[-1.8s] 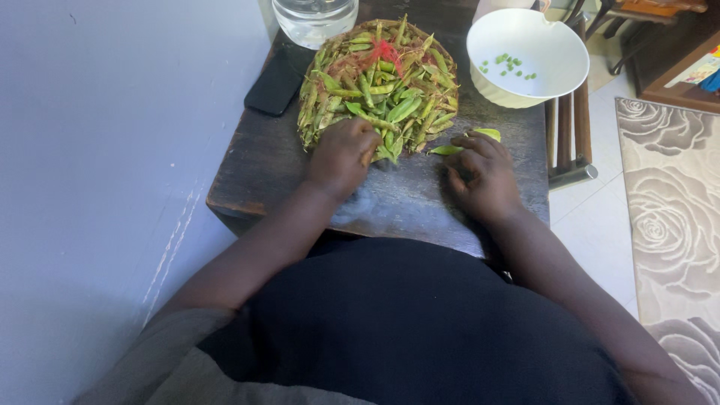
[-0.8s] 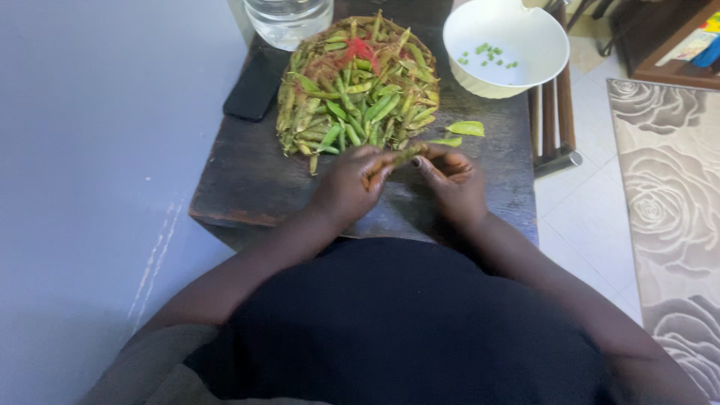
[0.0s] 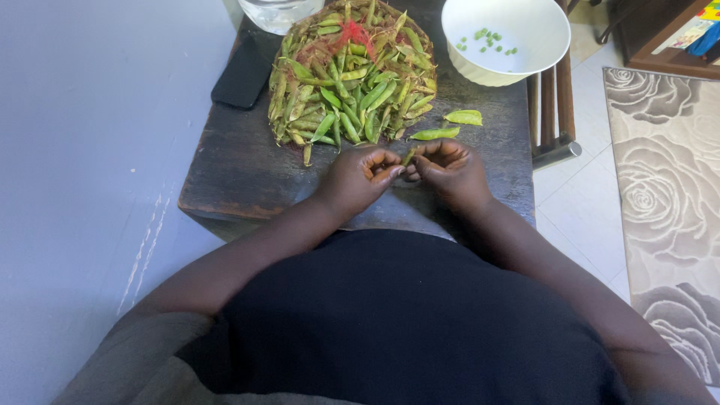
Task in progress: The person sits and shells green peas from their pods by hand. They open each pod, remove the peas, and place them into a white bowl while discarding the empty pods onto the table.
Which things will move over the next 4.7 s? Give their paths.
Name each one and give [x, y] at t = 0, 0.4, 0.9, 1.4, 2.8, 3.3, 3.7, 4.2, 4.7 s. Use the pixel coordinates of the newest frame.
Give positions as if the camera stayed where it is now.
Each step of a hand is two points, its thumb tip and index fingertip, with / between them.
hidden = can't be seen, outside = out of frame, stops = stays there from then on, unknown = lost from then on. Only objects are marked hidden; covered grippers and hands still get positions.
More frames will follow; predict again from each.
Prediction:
yellowish-green pea pod: [408, 158] [414, 162] [407, 161] [408, 174] [396, 164] [393, 169] [386, 156] [388, 146] [393, 147]
left hand: [398, 174]/[397, 165] [400, 181]/[396, 175] [403, 172]/[402, 160] [401, 171]/[400, 166] [392, 164]/[395, 155] [397, 175]/[397, 165] [399, 166]/[401, 154] [394, 148]/[403, 139] [388, 131]/[397, 124]
right hand: [416, 160]/[413, 155] [418, 165]/[419, 163] [412, 164]/[411, 164] [416, 169]/[415, 168] [412, 164]/[410, 167] [411, 165]/[410, 170] [408, 159]/[412, 160] [403, 144]/[406, 150] [395, 141]/[395, 147]

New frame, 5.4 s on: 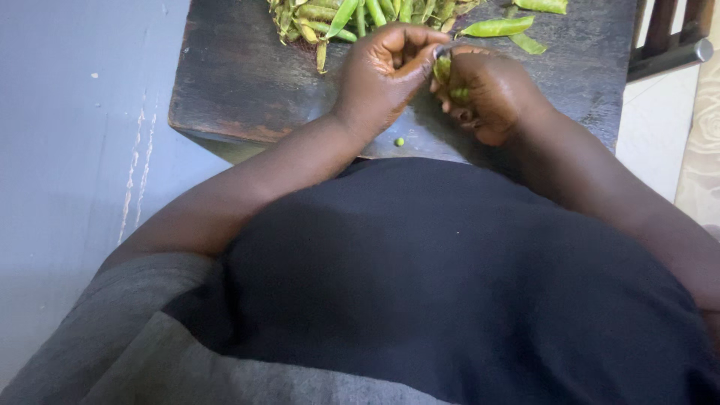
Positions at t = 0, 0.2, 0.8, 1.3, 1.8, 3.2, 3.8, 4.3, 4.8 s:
yellowish-green pea pod: [442, 68] [439, 59] [420, 60] [422, 85] [422, 85] [427, 97] [485, 76] [539, 56] [539, 56]
small dark green pea pod: hidden hidden hidden [402, 67] [402, 67] [402, 67] [402, 67] [402, 67] [523, 4]
long bright green empty pod: [496, 27] [496, 27] [496, 27] [496, 27] [496, 27] hidden [492, 49] [503, 41] [503, 41]
handful of shelled peas: [459, 93] [463, 95] [492, 102] [487, 101] [480, 99] hidden hidden hidden hidden
left hand: [438, 53]/[444, 40] [424, 41]/[430, 29] [406, 53]/[406, 34] [399, 160]/[413, 153] [419, 124]/[421, 116] [413, 87]/[415, 72] [398, 75]/[404, 58] [376, 47]/[378, 31] [393, 65]/[398, 51]
right hand: [446, 70]/[440, 77] [456, 76]/[444, 81] [464, 70]/[464, 76] [445, 151]/[439, 138] [475, 77]/[474, 85] [430, 111]/[447, 83] [501, 63]/[517, 27] [410, 109]/[419, 93] [523, 29]/[528, 23]

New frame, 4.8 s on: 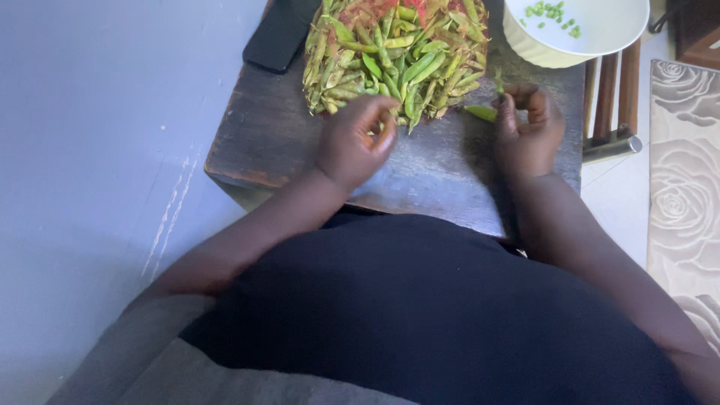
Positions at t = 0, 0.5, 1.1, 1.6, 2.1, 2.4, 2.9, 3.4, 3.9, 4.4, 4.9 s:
small dark green pea pod: [499, 88] [433, 128] [439, 132] [437, 139] [431, 141] [428, 142] [428, 141] [442, 133] [442, 136] [432, 139] [436, 141]
left hand: [392, 124]/[397, 113] [428, 140]/[429, 123] [423, 137]/[426, 133] [422, 141]/[431, 123] [418, 140]/[419, 134] [423, 142]/[420, 138] [424, 143]/[427, 138] [422, 138]/[426, 132] [430, 145]/[431, 136] [425, 141]/[428, 136] [429, 147]/[430, 139]
right hand: [503, 101]/[506, 97] [438, 137]/[436, 135] [440, 135]/[440, 139] [441, 138]/[437, 140] [427, 150]/[437, 143] [429, 151]/[438, 148] [434, 146]/[441, 141] [434, 140]/[432, 144] [436, 146]/[438, 152] [437, 146]/[435, 150] [439, 145]/[445, 148]

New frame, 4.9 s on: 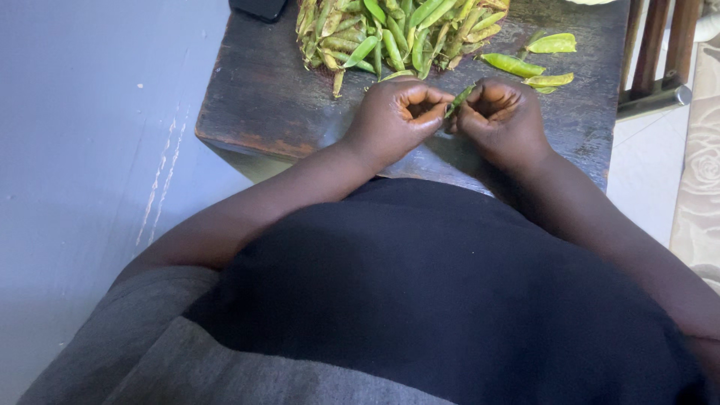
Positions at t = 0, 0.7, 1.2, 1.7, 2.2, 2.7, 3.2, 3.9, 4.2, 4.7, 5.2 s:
small dark green pea pod: [459, 100] [452, 103] [454, 102] [453, 100] [452, 105] [454, 92] [451, 95] [457, 100] [464, 96] [459, 101] [457, 61]
left hand: [446, 110]/[447, 101] [441, 123]/[435, 119] [444, 113]/[443, 106] [440, 107]/[437, 106] [448, 109]/[443, 105] [442, 103]/[445, 94] [437, 102]/[447, 92] [441, 100]/[454, 87] [445, 105]/[455, 90] [441, 103]/[451, 92] [436, 87]/[446, 59]
right hand: [457, 108]/[464, 111] [455, 115]/[460, 121] [461, 107]/[463, 113] [464, 107]/[468, 112] [461, 96]/[462, 108] [458, 98]/[456, 104] [459, 98]/[457, 104] [455, 106]/[457, 97] [457, 100]/[460, 95] [453, 107]/[458, 104] [448, 76]/[427, 97]

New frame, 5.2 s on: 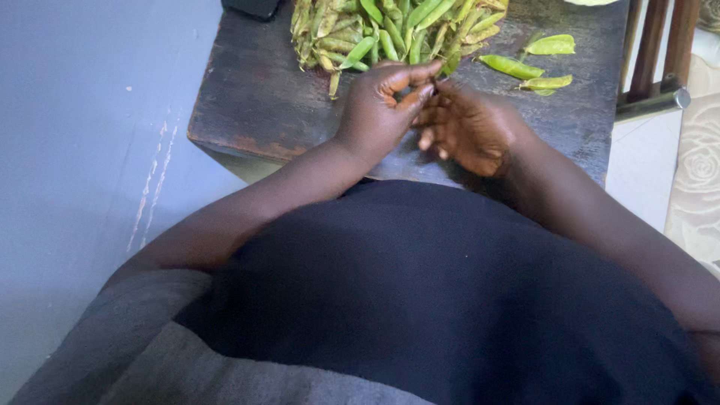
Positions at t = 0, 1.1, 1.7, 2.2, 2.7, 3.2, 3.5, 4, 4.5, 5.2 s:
small dark green pea pod: [450, 64] [435, 87] hidden hidden hidden [509, 52] stops
pale green pea pod: [394, 79] [394, 79] [394, 79] [394, 79] [394, 79] [399, 83] [434, 88] [431, 90] [435, 103] [438, 101]
left hand: [430, 90]/[440, 62] [429, 91]/[430, 76] [427, 90]/[432, 75] [429, 93]/[438, 77] [385, 70]/[391, 48] [398, 94]/[406, 70] [422, 116]/[429, 102] [429, 105]/[430, 83] [428, 116]/[435, 99] [431, 94]/[434, 83]
right hand: [442, 79]/[421, 100] [437, 107]/[434, 108] [537, 50]/[526, 43] [538, 3]/outside [446, 86]/[455, 85] [429, 88]/[441, 84] [445, 86]/[440, 87] [449, 90]/[442, 95] [445, 100]/[445, 101] [446, 94]/[446, 93]

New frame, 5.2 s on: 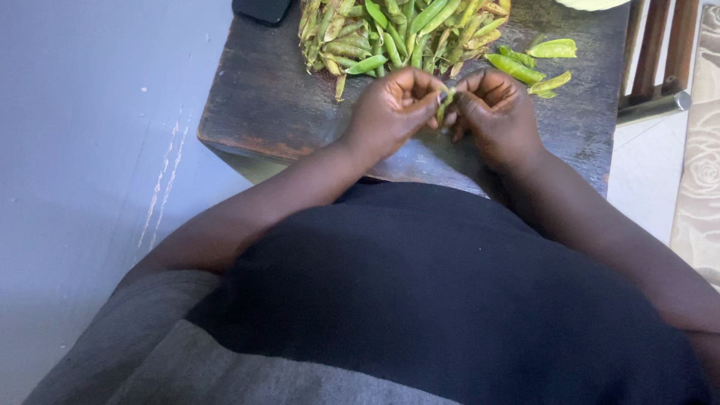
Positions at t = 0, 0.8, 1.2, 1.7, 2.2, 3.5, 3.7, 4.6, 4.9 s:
pale green pea pod: [446, 105] [446, 97] [441, 91] [446, 85] [441, 95] [453, 86] [519, 41] [523, 48] [525, 51]
handful of shelled peas: hidden hidden hidden hidden hidden [419, 104] [405, 91] [535, 36] hidden
left hand: [439, 97]/[442, 86] [433, 93]/[433, 86] [433, 91]/[442, 79] [440, 89]/[448, 84] [437, 89]/[441, 90] [426, 88]/[440, 88] [411, 70]/[423, 80] [420, 77]/[422, 58] [395, 58]/[399, 35]
right hand: [453, 98]/[453, 97] [452, 91]/[449, 90] [457, 87]/[456, 96] [455, 90]/[461, 96] [452, 98]/[451, 97] [484, 79]/[485, 96] [515, 67]/[493, 72] outside outside

